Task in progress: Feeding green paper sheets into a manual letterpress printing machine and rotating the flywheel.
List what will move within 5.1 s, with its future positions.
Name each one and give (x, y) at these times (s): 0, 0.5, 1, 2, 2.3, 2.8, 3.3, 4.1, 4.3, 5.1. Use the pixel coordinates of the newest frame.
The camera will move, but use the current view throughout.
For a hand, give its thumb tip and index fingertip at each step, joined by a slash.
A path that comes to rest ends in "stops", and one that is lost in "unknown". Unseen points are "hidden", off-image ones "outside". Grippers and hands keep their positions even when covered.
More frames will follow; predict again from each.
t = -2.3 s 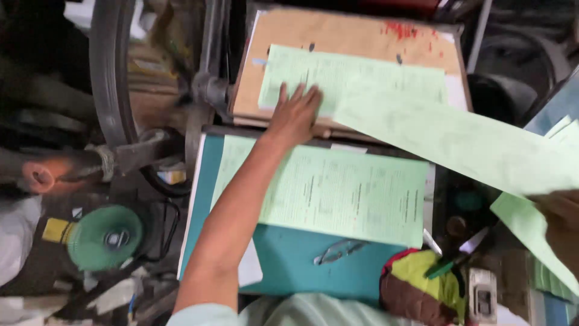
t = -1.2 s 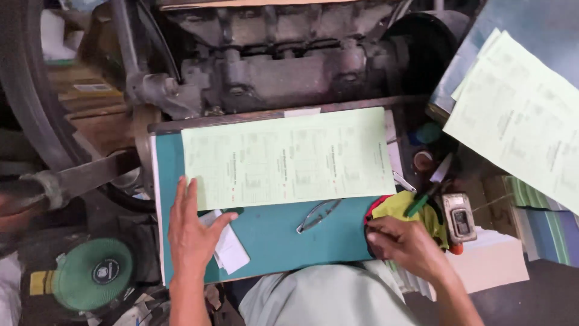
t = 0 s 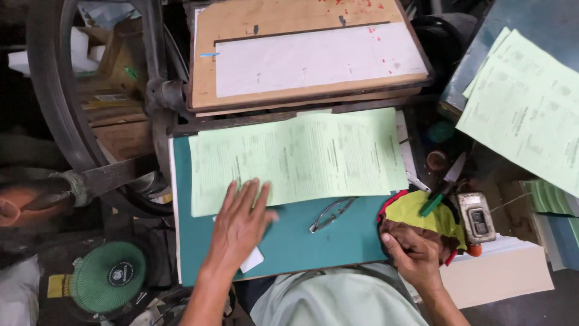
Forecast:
press lever with orange handle: (65, 188) (81, 98) (93, 35) (75, 37) stops
green paper sheet: (529, 109) (529, 109) (529, 109) (529, 109) (529, 109) (529, 109) (529, 109) (548, 132) hidden hidden
right hand: (387, 235)/(389, 233) (402, 241)/(405, 233) (387, 236)/(390, 229) (383, 199)/(392, 158) (381, 200)/(397, 162) (382, 200)/(396, 172) (540, 198)/(576, 189) outside unknown

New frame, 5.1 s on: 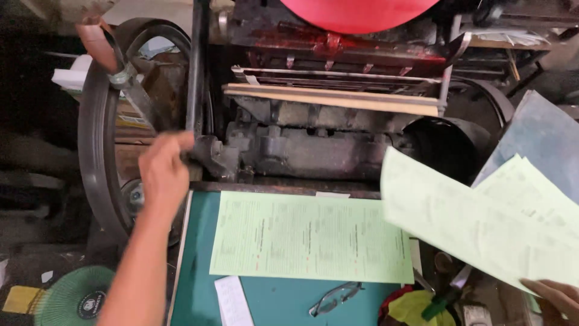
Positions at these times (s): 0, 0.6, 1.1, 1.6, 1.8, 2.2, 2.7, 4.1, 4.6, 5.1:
press lever with orange handle: (122, 77) (121, 93) (66, 177) (77, 232) stops
green paper sheet: hidden (351, 138) (331, 113) (331, 113) (331, 113) (331, 113) (321, 209) (306, 238) (306, 238) hidden
green paper sheet: (534, 195) (534, 195) (534, 195) (506, 196) (521, 222) (477, 228) (356, 141) (332, 119) (316, 220) (311, 245)
green paper sheet: hidden hidden hidden hidden hidden (529, 204) (529, 204) (499, 241) (351, 144) (345, 143)
left hand: (176, 150)/(187, 137) (131, 74)/(95, 30) (77, 198)/(23, 170) (187, 239)/(172, 225) (361, 235)/(362, 196) (375, 193)/(381, 187) (278, 221)/(286, 202) (401, 223)/(401, 213) (264, 232)/(276, 218) (228, 254)/(198, 237)

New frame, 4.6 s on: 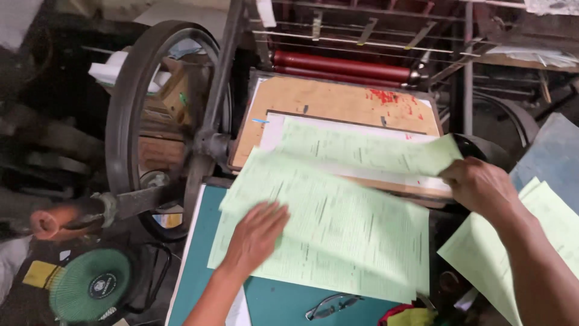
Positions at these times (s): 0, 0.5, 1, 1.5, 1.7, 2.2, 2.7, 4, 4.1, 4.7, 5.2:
green paper sheet: (326, 217) (318, 242) (318, 242) (318, 242) (318, 242) hidden hidden hidden hidden hidden hidden
green paper sheet: (366, 149) (361, 148) (355, 145) (348, 143) (326, 141) (312, 248) (316, 236) hidden hidden hidden hidden
green paper sheet: (547, 231) (547, 231) outside (499, 270) (431, 191) (341, 137) hidden (298, 248) (314, 242) stops
green paper sheet: hidden hidden hidden hidden hidden (530, 232) outside (331, 134) (333, 138) (349, 123) (367, 105)
green paper sheet: hidden hidden hidden hidden hidden hidden hidden (527, 220) (527, 220) outside (510, 280)
left hand: (274, 226)/(286, 213) (237, 242)/(211, 224) (384, 264)/(381, 220) (363, 202)/(364, 173) (310, 184)/(309, 154) (275, 278)/(271, 252) (324, 257)/(321, 230) (249, 271)/(248, 244) (254, 280)/(232, 232) (268, 259)/(232, 219) (409, 253)/(413, 249)
right hand: (454, 180)/(444, 175) (425, 222)/(429, 202) (500, 300)/(512, 286) outside (512, 248)/(505, 244) (405, 161)/(395, 146) (507, 303)/(522, 282) (402, 155)/(393, 145) (399, 166)/(390, 150) (535, 300)/(548, 286) (496, 325)/(496, 308)

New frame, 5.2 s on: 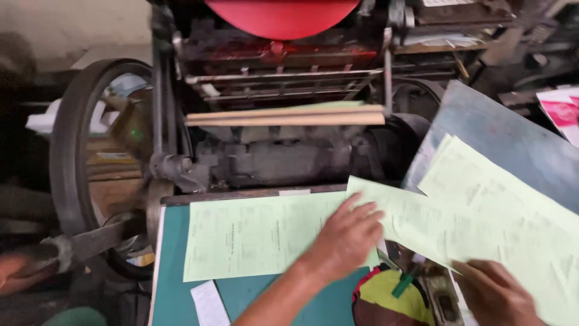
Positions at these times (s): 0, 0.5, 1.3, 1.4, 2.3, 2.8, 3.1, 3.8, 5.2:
green paper sheet: (299, 107) (294, 192) (282, 234) (282, 234) (282, 234) hidden hidden hidden hidden
green paper sheet: (461, 237) (341, 154) hidden hidden (288, 144) (277, 246) (283, 232) (283, 232) hidden
green paper sheet: (502, 190) (502, 190) (502, 190) (522, 221) (369, 170) (281, 143) hidden hidden (282, 238)
green paper sheet: hidden hidden hidden hidden (459, 188) (459, 188) (459, 188) (478, 240) hidden
left hand: (365, 232)/(367, 227) (256, 209)/(262, 195) (232, 278)/(197, 241) (235, 275)/(196, 233) (273, 189)/(271, 165) (236, 283)/(213, 249) (238, 283)/(200, 247) (399, 251)/(409, 237) (235, 276)/(198, 238)
right hand: (459, 281)/(455, 265) (403, 176)/(394, 172) (431, 223)/(457, 195) (456, 239)/(479, 215) (447, 209)/(438, 198) (344, 155)/(334, 143) (395, 205)/(396, 179) (439, 257)/(434, 243) (438, 225)/(461, 200)

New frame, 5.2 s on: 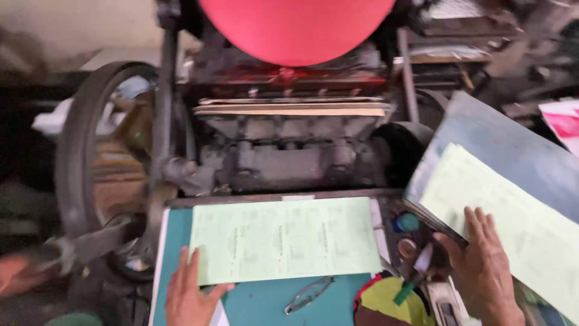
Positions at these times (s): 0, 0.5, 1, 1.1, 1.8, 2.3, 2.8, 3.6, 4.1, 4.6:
green paper sheet: hidden hidden (281, 156) (298, 199) (285, 246) (285, 246) (285, 246) hidden hidden hidden
green paper sheet: (507, 222) (525, 252) (366, 177) (326, 158) hidden hidden (290, 153) (278, 251) (281, 245) (281, 245)
green paper sheet: hidden hidden hidden (472, 196) (472, 196) (504, 237) (402, 191) (283, 138) (290, 135) (296, 131)
green paper sheet: hidden hidden hidden hidden hidden hidden hidden (466, 195) (521, 245) (453, 237)
left hand: (233, 286)/(196, 248) (421, 258)/(426, 246) (274, 196)/(266, 173) (258, 217)/(264, 203) (234, 284)/(189, 249) (357, 256)/(343, 218) (315, 205)/(305, 178) (269, 300)/(248, 270) (329, 263)/(324, 237) (333, 208)/(331, 197)
right hand: (439, 235)/(462, 210) (454, 262)/(445, 245) (439, 207)/(431, 201) (394, 173)/(390, 170) (378, 224)/(378, 197) (459, 267)/(472, 248) unknown

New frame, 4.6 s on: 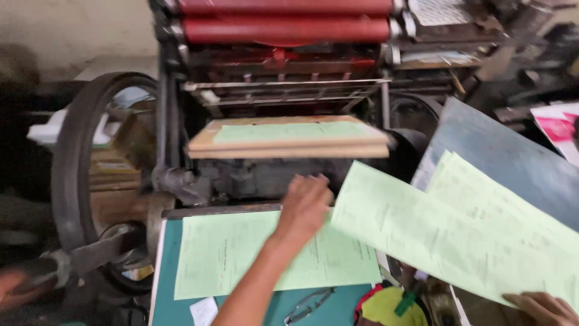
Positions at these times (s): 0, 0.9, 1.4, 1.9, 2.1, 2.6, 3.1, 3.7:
green paper sheet: (294, 132) (279, 256) (281, 243) (281, 243) (281, 243) hidden hidden hidden
green paper sheet: (452, 240) (291, 147) (293, 133) (295, 117) (290, 146) (268, 246) (275, 244) (275, 244)
green paper sheet: (516, 208) (516, 208) (529, 238) (460, 235) (422, 206) (292, 144) hidden hidden
green paper sheet: hidden hidden hidden (483, 202) (483, 202) (483, 202) (483, 202) (507, 261)
left hand: (331, 210)/(328, 199) (231, 299)/(191, 250) (238, 282)/(205, 239) (344, 224)/(349, 218) (293, 192)/(283, 160) (234, 281)/(243, 264) (233, 293)/(196, 255) (414, 269)/(419, 249)
right hand: (514, 309)/(509, 288) (350, 176)/(343, 158) (476, 251)/(482, 235) (468, 287)/(462, 268) (483, 259)/(476, 251) (351, 153)/(343, 151) (398, 216)/(406, 193) (449, 264)/(439, 249)

